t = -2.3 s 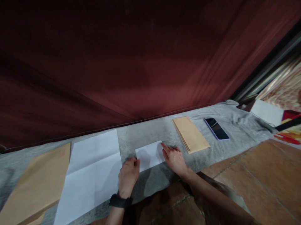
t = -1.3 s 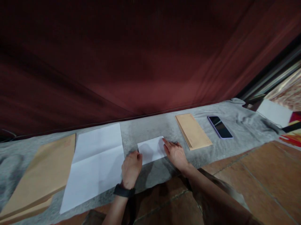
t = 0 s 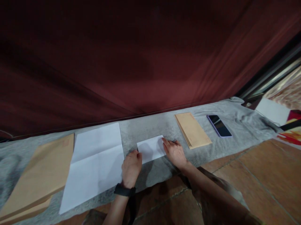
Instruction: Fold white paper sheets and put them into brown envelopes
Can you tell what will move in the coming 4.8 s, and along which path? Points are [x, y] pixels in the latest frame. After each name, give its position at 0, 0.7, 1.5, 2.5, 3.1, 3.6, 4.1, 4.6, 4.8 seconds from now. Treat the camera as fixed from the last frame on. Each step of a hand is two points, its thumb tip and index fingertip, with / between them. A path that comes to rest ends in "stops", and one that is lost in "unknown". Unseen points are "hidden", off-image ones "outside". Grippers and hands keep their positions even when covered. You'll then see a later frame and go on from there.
left hand: [138, 154]/[139, 157] [139, 155]/[140, 157] [143, 156]/[146, 149] [164, 160]/[163, 147] [165, 163]/[162, 148] [164, 164]/[161, 150] stops

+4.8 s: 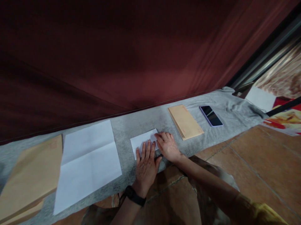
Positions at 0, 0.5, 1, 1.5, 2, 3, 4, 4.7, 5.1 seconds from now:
left hand: [158, 157]/[155, 144] [156, 158]/[153, 145] [157, 157]/[152, 144] [156, 157]/[152, 144] [155, 159]/[149, 147] [156, 161]/[151, 149] [157, 161]/[150, 149] [158, 162]/[149, 150] [153, 164]/[151, 151]
right hand: [157, 142]/[154, 136] [154, 147]/[150, 141] [155, 146]/[150, 139] [154, 147]/[150, 139] [152, 148]/[150, 139] [153, 148]/[151, 138] [153, 148]/[151, 138] [157, 146]/[153, 137] [150, 163]/[145, 150]

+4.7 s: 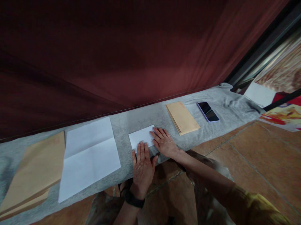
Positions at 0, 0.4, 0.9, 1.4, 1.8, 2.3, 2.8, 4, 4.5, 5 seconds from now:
small folded white paper: [143, 138] [144, 137] [145, 137] [144, 137] [144, 138] [144, 138] [144, 138] [149, 136] [147, 134] [147, 134]
left hand: [155, 156]/[147, 144] [150, 158]/[149, 146] [152, 158]/[147, 145] [153, 159]/[143, 146] [152, 160]/[141, 147] [151, 161]/[139, 148] [142, 156]/[139, 147] [136, 150]/[135, 142] [158, 158]/[152, 145] [154, 159]/[152, 146]
right hand: [154, 141]/[151, 133] [147, 156]/[143, 144] [151, 158]/[148, 144] [155, 157]/[152, 143] [158, 155]/[155, 141] [159, 154]/[156, 141] [157, 135]/[154, 128] [158, 134]/[159, 134] [159, 134]/[157, 133] [151, 162]/[147, 147]

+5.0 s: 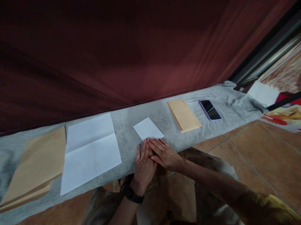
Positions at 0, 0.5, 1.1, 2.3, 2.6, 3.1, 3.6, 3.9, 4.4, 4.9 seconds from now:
left hand: [154, 156]/[153, 143] [156, 156]/[153, 142] [161, 157]/[153, 142] [159, 159]/[149, 143] [154, 158]/[149, 144] [154, 155]/[147, 141] [150, 144]/[142, 134] [149, 139]/[140, 130] [145, 134]/[137, 127] [147, 136]/[139, 127]
right hand: [152, 158]/[148, 144] [155, 157]/[153, 143] [160, 153]/[157, 140] [159, 152]/[156, 138] [155, 159]/[152, 144] [160, 152]/[157, 138] stops

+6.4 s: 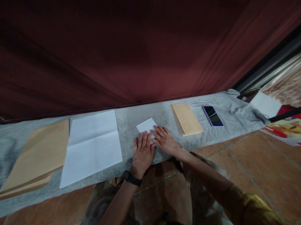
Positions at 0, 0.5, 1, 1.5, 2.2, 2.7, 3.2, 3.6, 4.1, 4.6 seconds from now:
left hand: [153, 145]/[151, 135] [150, 147]/[149, 136] [149, 148]/[150, 137] [157, 152]/[155, 139] [150, 146]/[149, 138] [150, 146]/[150, 137] [146, 139]/[138, 131] [150, 141]/[148, 139] [149, 140]/[146, 140] [148, 141]/[146, 141]
right hand: [155, 141]/[151, 132] [157, 136]/[156, 127] [159, 134]/[158, 125] [157, 138]/[156, 128] [158, 134]/[160, 131] [160, 134]/[160, 134] [159, 132]/[161, 133] [159, 132]/[158, 132] [158, 139]/[158, 136] [159, 136]/[158, 136]

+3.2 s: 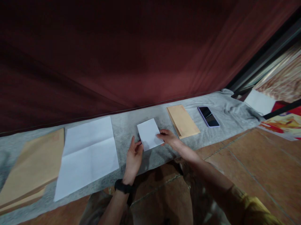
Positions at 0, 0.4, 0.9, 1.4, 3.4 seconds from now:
small folded white paper: [150, 134] [149, 134] [147, 134] [148, 135] [154, 148]
left hand: [143, 144]/[135, 136] [146, 146]/[145, 144] [145, 145]/[143, 145] [144, 147]/[143, 146] [59, 163]/[41, 167]
right hand: [156, 136]/[157, 137] [155, 136]/[155, 136] [154, 143]/[155, 141] [155, 141]/[155, 140] [157, 137]/[157, 136]

